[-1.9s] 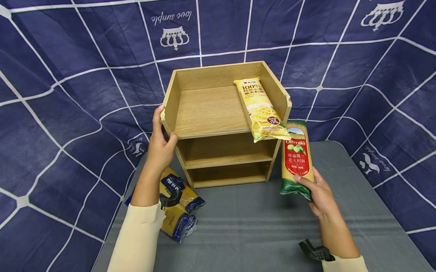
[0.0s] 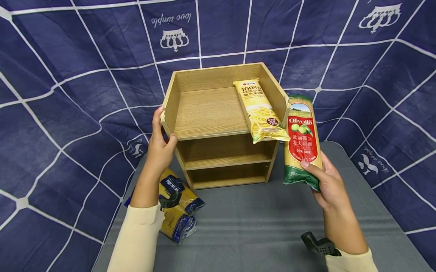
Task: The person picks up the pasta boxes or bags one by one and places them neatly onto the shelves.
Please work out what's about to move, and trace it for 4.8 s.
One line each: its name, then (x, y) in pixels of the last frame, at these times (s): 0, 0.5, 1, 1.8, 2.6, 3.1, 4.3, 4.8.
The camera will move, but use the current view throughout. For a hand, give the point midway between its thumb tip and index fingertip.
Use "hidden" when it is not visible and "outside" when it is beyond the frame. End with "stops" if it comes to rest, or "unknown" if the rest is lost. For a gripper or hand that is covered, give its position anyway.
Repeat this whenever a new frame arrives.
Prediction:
green and red Olivoila spaghetti bag: (302, 140) (304, 136) (307, 131) (311, 124) (310, 116) (299, 116) (264, 124) (252, 131)
right hand: (305, 155) (307, 150) (312, 148) (317, 141) (316, 135) (306, 136) (273, 146) (261, 147)

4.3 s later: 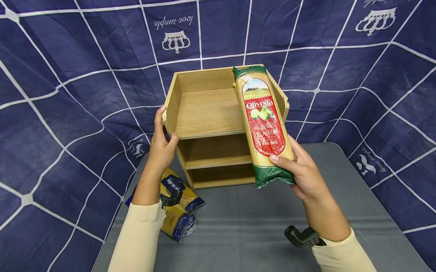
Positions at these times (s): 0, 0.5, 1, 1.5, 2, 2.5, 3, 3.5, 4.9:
green and red Olivoila spaghetti bag: (263, 123) (252, 130) (243, 132) (236, 134) (235, 135) (233, 132) (233, 133) (233, 131) (230, 126)
right hand: (271, 144) (260, 146) (251, 146) (243, 146) (236, 144) (232, 140) (242, 148) (238, 151) (234, 157)

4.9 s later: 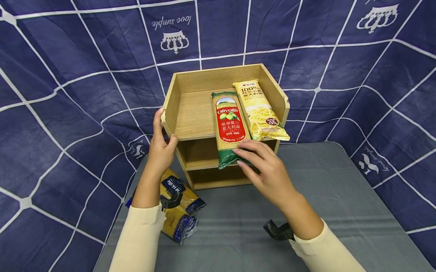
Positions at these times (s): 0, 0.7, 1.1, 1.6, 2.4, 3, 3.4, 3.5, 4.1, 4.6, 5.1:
green and red Olivoila spaghetti bag: (230, 127) (228, 120) (227, 116) stops
blue and yellow Ankara spaghetti bag: (167, 218) (167, 218) (167, 218) (167, 218) (167, 218) (167, 218) (167, 218) (167, 218) (167, 218) (167, 218) (164, 209)
left hand: (164, 121) (164, 121) (165, 121) (165, 121) (163, 121) (160, 134) (158, 148) (157, 153) (154, 179) (149, 196) (148, 211)
right hand: (234, 158) (226, 146) (225, 137) (225, 133) (234, 134) (264, 115) (277, 104) (279, 102) (279, 96) (282, 94) (282, 94)

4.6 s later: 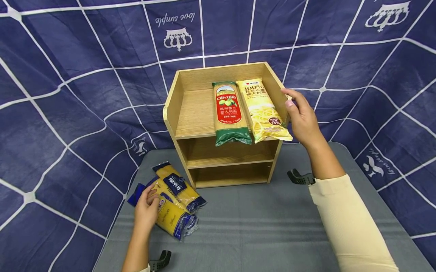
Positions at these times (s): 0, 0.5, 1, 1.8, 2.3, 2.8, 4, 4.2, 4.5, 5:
blue and yellow Ankara spaghetti bag: (161, 211) (161, 209) (162, 209) (161, 211) (158, 210) (165, 201) (162, 211) stops
left hand: (150, 193) (150, 208) (152, 214) (150, 212) (145, 214) (146, 206) (154, 220) stops

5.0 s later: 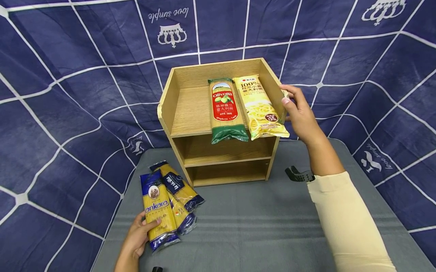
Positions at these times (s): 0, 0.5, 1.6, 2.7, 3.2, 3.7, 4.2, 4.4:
blue and yellow Ankara spaghetti bag: (159, 209) (162, 210) (165, 202) (184, 200) (193, 199) (196, 198) (194, 193) (195, 190)
left hand: (150, 218) (156, 220) (161, 217) (177, 214) (185, 212) (188, 207) (185, 201) (184, 198)

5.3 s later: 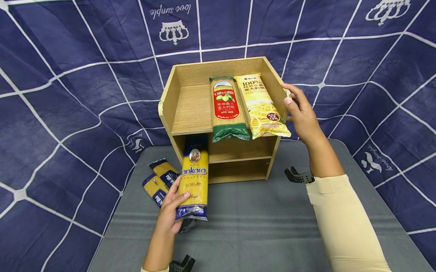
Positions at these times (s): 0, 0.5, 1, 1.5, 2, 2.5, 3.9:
blue and yellow Ankara spaghetti bag: (194, 177) (195, 171) (195, 170) (196, 172) (196, 167) (196, 162) (196, 158)
left hand: (181, 184) (181, 179) (180, 181) (182, 187) (183, 181) (183, 176) (185, 180)

